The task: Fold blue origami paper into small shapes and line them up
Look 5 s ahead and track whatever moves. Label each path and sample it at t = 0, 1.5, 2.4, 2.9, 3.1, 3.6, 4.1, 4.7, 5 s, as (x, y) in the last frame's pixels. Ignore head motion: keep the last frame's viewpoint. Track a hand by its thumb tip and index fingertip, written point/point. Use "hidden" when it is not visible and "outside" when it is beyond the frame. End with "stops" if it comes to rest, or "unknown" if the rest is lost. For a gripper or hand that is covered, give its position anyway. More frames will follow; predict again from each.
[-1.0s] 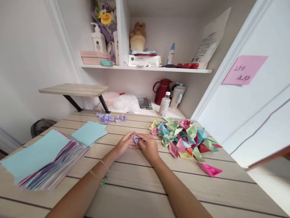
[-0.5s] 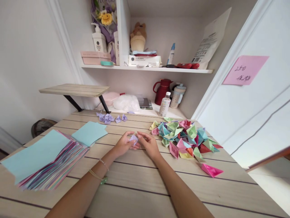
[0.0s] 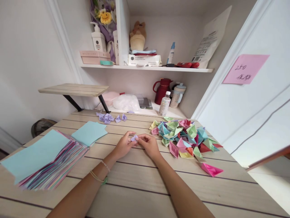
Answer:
left hand: (138, 143)/(136, 135) (135, 139)/(137, 135) (136, 140)/(138, 136) (136, 140)/(138, 136) (136, 139)/(137, 136) (136, 141)/(136, 134) (135, 142)/(136, 133) (135, 142)/(134, 131) (133, 142)/(132, 130)

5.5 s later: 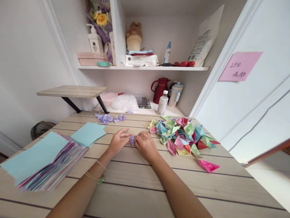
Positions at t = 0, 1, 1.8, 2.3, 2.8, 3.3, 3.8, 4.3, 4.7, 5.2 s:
small purple origami boat: (132, 140) (132, 136) (135, 135) stops
left hand: (131, 138)/(129, 130) (135, 140)/(134, 132) (137, 141)/(135, 131) (134, 137)/(135, 133) (134, 138)/(135, 132) (132, 135)/(133, 133) (133, 136)/(134, 133) (132, 136)/(136, 133) (135, 138)/(138, 133) (135, 137)/(137, 133)
right hand: (136, 141)/(135, 143) (137, 138)/(135, 138) (137, 138)/(136, 138) (137, 139)/(137, 139) (136, 138)/(134, 136) (136, 137)/(134, 135) (136, 138)/(134, 136) (136, 139)/(134, 137) (136, 138)/(136, 140) (136, 140)/(135, 139)

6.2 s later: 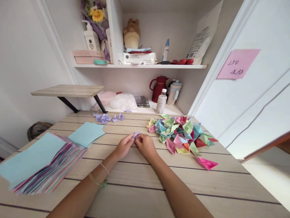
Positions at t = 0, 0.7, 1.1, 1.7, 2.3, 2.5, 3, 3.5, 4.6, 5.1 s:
small purple origami boat: (135, 136) (135, 137) (135, 137) (133, 138) (132, 134) (132, 135) (132, 137) (131, 134) (116, 119) (113, 119)
left hand: (135, 140)/(137, 133) (135, 141)/(135, 134) (135, 139)/(134, 133) (135, 139)/(133, 136) (132, 136)/(132, 135) (132, 136)/(131, 136) (128, 133)/(129, 134) (125, 131)/(129, 129) unknown
right hand: (137, 139)/(137, 142) (136, 140)/(135, 141) (137, 137)/(135, 138) (136, 137)/(134, 137) (134, 140)/(134, 139) (134, 140)/(133, 140) (133, 140)/(133, 139) (137, 137)/(135, 134) (116, 120)/(112, 116) (100, 136)/(96, 136)

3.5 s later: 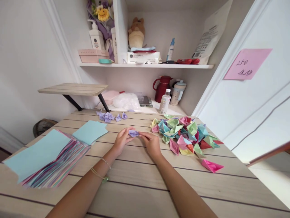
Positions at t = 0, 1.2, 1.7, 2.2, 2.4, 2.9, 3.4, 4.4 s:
small purple origami boat: (134, 133) (119, 118) (116, 118) stops
light blue origami paper sheet: (90, 132) (90, 132) (89, 133) (121, 132) (144, 144) (140, 131) (142, 132) (148, 134)
right hand: (140, 136)/(138, 133) (119, 119)/(116, 115) (103, 134)/(100, 134) (137, 132)/(132, 128) (153, 138)/(150, 137) (147, 143)/(147, 132) (150, 137)/(155, 127) (147, 138)/(151, 131)

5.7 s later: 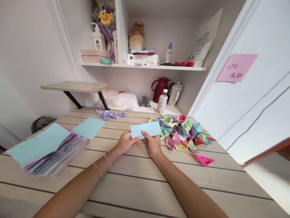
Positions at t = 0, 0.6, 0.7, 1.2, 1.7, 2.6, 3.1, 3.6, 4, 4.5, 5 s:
light blue origami paper sheet: (145, 130) (143, 127) (143, 127) (142, 126) (139, 125) (143, 126) (142, 125) stops
left hand: (141, 139)/(140, 140) (139, 136)/(139, 137) (139, 136)/(139, 137) (137, 135)/(137, 136) (134, 133)/(133, 132) (139, 135)/(138, 135) (138, 134)/(138, 134) (137, 134)/(137, 133) (137, 134)/(136, 133) stops
right hand: (144, 132)/(147, 129) (141, 135)/(144, 131) (143, 134)/(146, 130) (149, 131)/(152, 129) (154, 129)/(156, 126) (142, 134)/(145, 131) (152, 130)/(156, 128) (151, 129)/(153, 131) (152, 129)/(153, 128) (153, 129)/(155, 130) (155, 128)/(155, 129)

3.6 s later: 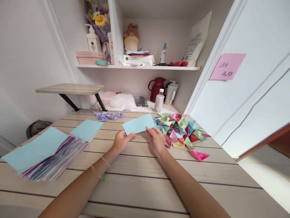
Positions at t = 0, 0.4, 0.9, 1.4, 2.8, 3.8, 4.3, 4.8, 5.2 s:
light blue origami paper sheet: (139, 125) (139, 125) (139, 125) (138, 125) (136, 128) (137, 126) (136, 131) (140, 133) (140, 132)
left hand: (135, 134)/(135, 133) (135, 134)/(135, 134) (135, 134)/(135, 133) (133, 133)/(133, 133) (128, 132)/(127, 131) (120, 124)/(121, 123) (131, 136)/(132, 135) (138, 142)/(138, 140) (138, 139)/(136, 139)
right hand: (149, 129)/(151, 130) (150, 128)/(150, 127) (151, 128)/(152, 129) (152, 127)/(153, 129) (140, 138)/(140, 138) (138, 138)/(137, 136) (140, 140)/(139, 136) (142, 135)/(147, 129) (143, 134)/(145, 130)

